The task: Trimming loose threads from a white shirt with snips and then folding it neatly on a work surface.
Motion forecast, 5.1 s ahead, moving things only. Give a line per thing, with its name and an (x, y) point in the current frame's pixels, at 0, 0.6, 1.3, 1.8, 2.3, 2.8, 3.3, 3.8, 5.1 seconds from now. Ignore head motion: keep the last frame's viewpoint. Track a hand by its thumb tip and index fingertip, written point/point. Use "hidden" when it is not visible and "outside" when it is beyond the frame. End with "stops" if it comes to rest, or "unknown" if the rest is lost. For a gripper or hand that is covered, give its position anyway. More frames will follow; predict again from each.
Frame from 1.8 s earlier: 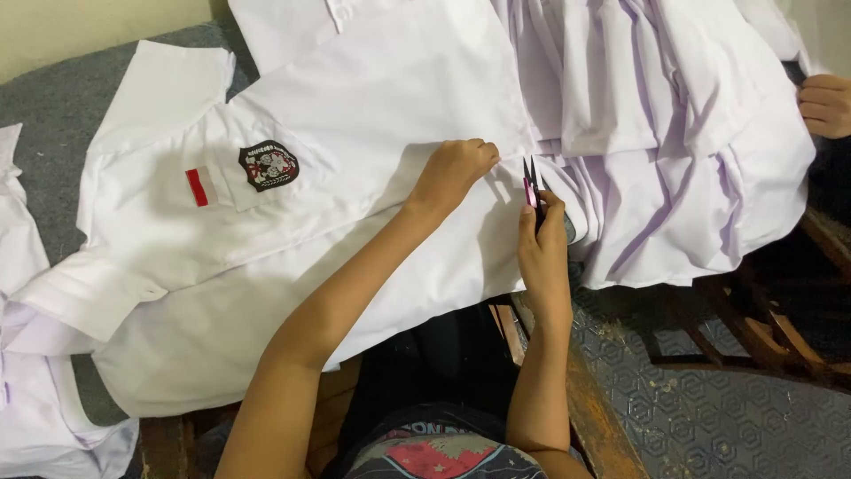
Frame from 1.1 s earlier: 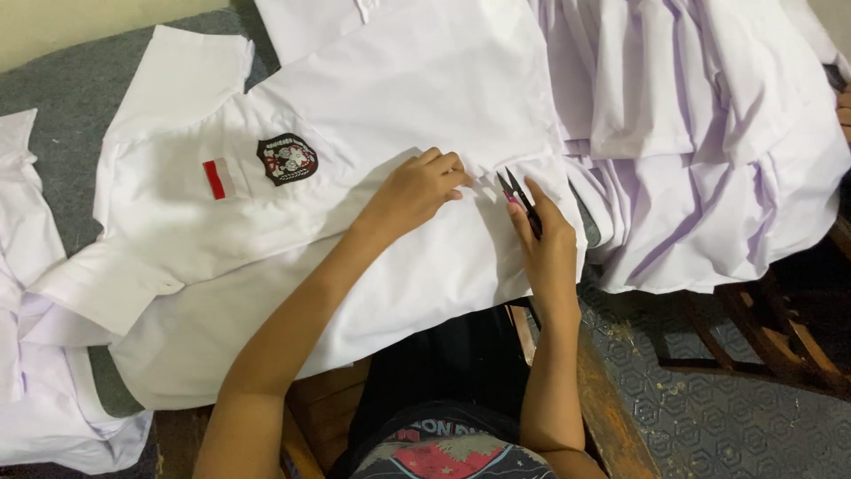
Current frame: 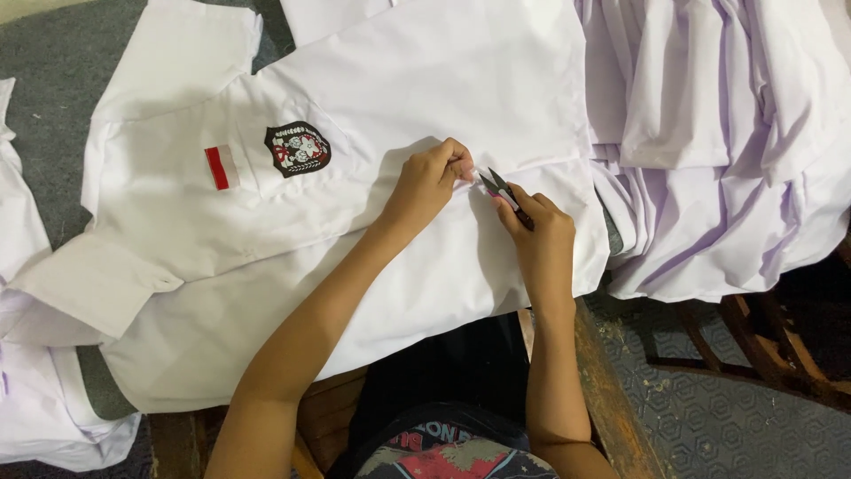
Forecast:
white shirt with badge: (359, 210) (360, 209) (360, 213) (359, 214) (359, 212) (359, 213) (357, 213) (365, 210) (331, 207)
black and pink thread snips: (507, 197) (497, 195) (493, 198) (495, 199) (497, 200) (498, 199) (595, 190) (677, 209) (592, 193)
left hand: (469, 161)/(465, 171) (470, 162)/(464, 173) (467, 165)/(465, 178) (469, 163)/(462, 178) (472, 165)/(463, 179) (470, 163)/(463, 175) (475, 166)/(471, 176) (557, 246)/(582, 235) (463, 221)/(480, 217)
right hand: (497, 200)/(507, 188) (484, 198)/(500, 185) (483, 198)/(495, 188) (484, 198)/(496, 189) (486, 198)/(494, 191) (490, 197)/(497, 191) (590, 198)/(592, 188) (677, 224)/(679, 206) (589, 209)/(602, 191)

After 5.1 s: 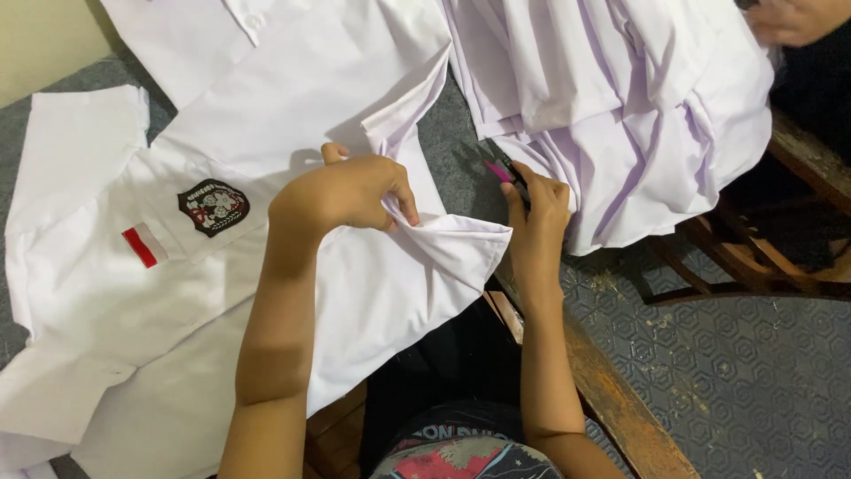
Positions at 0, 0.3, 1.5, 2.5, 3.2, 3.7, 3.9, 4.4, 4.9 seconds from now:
white shirt with badge: (266, 253) (262, 254) (280, 254) (278, 255) (285, 250) (288, 248) stops
left hand: (386, 233)/(403, 223) (392, 221)/(404, 208) (536, 228)/(527, 204) (543, 211)/(534, 186) (551, 230)/(541, 204) (507, 165)/(514, 146) (465, 161)/(451, 134) (445, 131)/(435, 138) (446, 138)/(437, 135)
right hand: (505, 186)/(514, 166) (512, 180)/(504, 162) (494, 273)/(587, 212) (628, 246)/(641, 229) (460, 275)/(466, 277) (523, 257)/(530, 272) (555, 235)/(585, 218) (500, 171)/(511, 161) (527, 141)/(526, 133)

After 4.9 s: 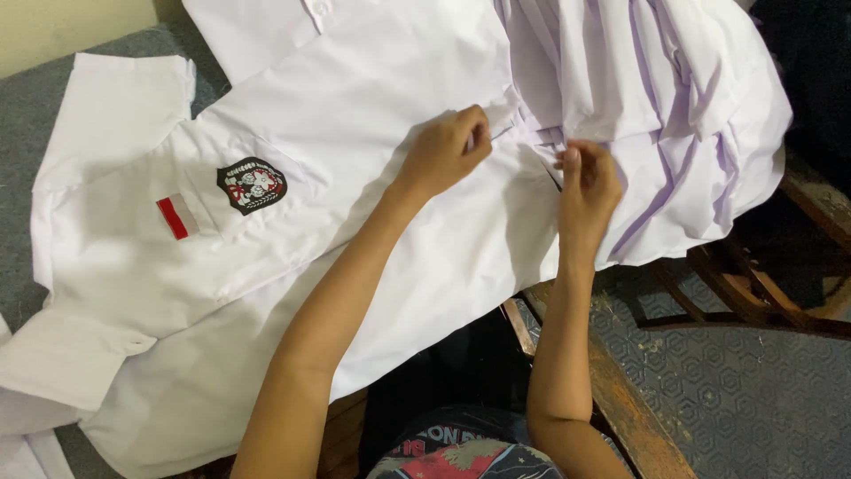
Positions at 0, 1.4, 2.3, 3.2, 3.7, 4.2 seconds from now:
white shirt with badge: (326, 229) (326, 220) (346, 216) (345, 225) (341, 233) (341, 232)
left hand: (489, 139)/(480, 135) (462, 125)/(477, 88) (171, 307)/(168, 270) (87, 400)/(51, 349) (122, 334)/(97, 332) (96, 330)/(86, 328)
right hand: (571, 149)/(571, 142) (480, 20)/outside (407, 204)/(385, 175) (186, 344)/(178, 316) (107, 310)/(112, 302) (133, 300)/(124, 297)

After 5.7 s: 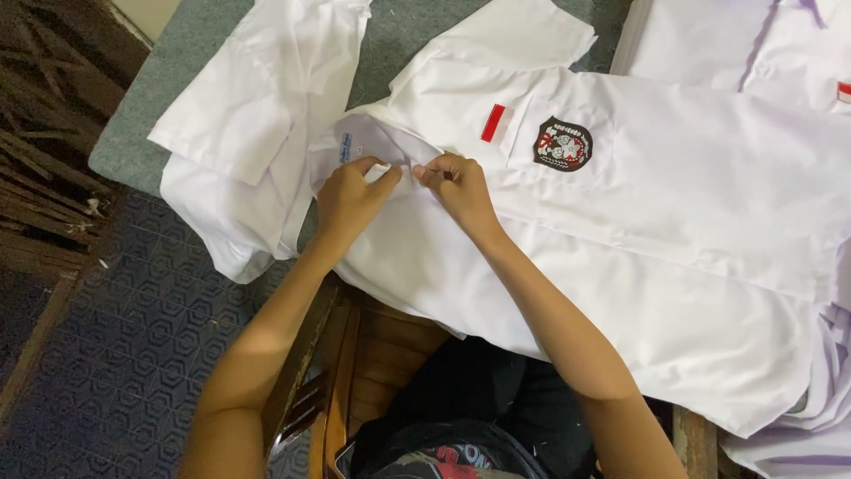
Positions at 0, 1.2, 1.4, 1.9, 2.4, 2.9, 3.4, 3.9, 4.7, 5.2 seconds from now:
left hand: (398, 169)/(391, 177) (399, 162)/(381, 161) (388, 142)/(356, 175) (398, 143)/(397, 116) (395, 152)/(408, 141) (407, 162)/(376, 111) (402, 167)/(415, 176) (418, 168)/(398, 150) (405, 164)/(394, 145) (414, 161)/(404, 145)
right hand: (414, 170)/(415, 180) (406, 176)/(424, 177) (409, 174)/(424, 172) (410, 182)/(421, 171) (421, 181)/(425, 163) (422, 180)/(430, 172) (426, 175)/(434, 173) (430, 175)/(428, 176) (425, 182)/(424, 181) (408, 169)/(424, 167)

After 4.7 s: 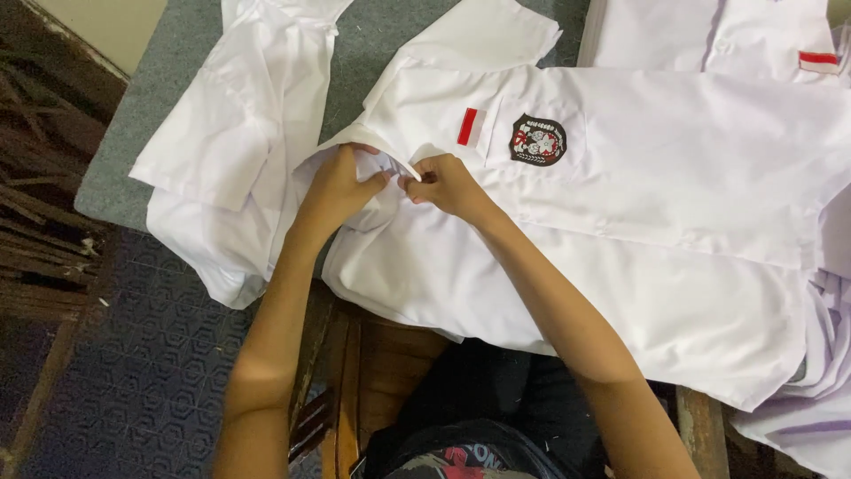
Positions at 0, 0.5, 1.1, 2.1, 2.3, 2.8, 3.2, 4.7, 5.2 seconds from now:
left hand: (385, 176)/(373, 158) (391, 172)/(381, 157) (340, 139)/(365, 142) (319, 123)/(348, 144) (336, 151)/(373, 144) (366, 164)/(392, 163) (340, 168)/(368, 172) (387, 175)/(379, 185) (385, 177)/(378, 184)
right hand: (407, 191)/(407, 190) (390, 180)/(405, 177) (408, 183)/(418, 184) (398, 182)/(408, 179) stops

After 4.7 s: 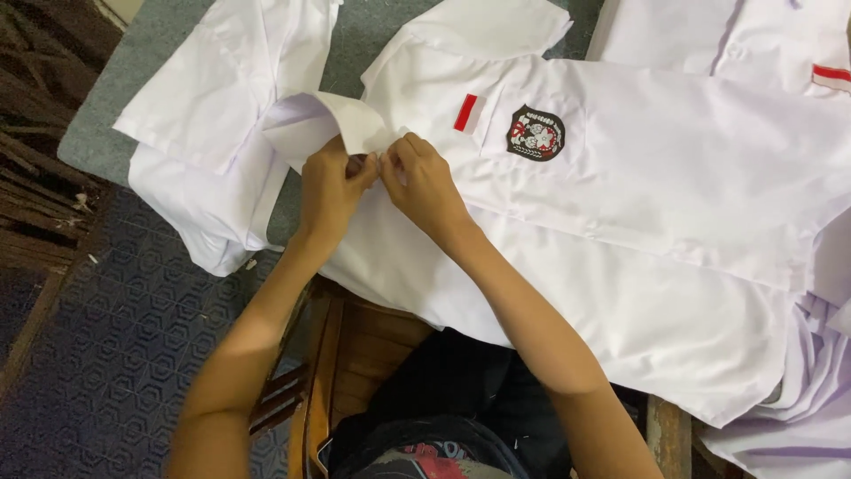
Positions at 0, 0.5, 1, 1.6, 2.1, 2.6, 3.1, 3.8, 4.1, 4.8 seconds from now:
left hand: (372, 151)/(364, 161) (372, 154)/(365, 161) (380, 157)/(364, 166) (378, 165)/(366, 169) (385, 167)/(373, 168) (361, 137)/(352, 157) (355, 133)/(335, 129) (328, 114)/(312, 100) (324, 122)/(300, 82) (330, 122)/(309, 130)
right hand: (382, 157)/(388, 163) (388, 160)/(385, 164) (388, 163)/(387, 169) (388, 166)/(394, 159) (387, 164)/(383, 156) (396, 169)/(377, 157) (384, 168)/(386, 169) (387, 172)/(394, 129) (474, 191)/(475, 155) (702, 244)/(706, 206)

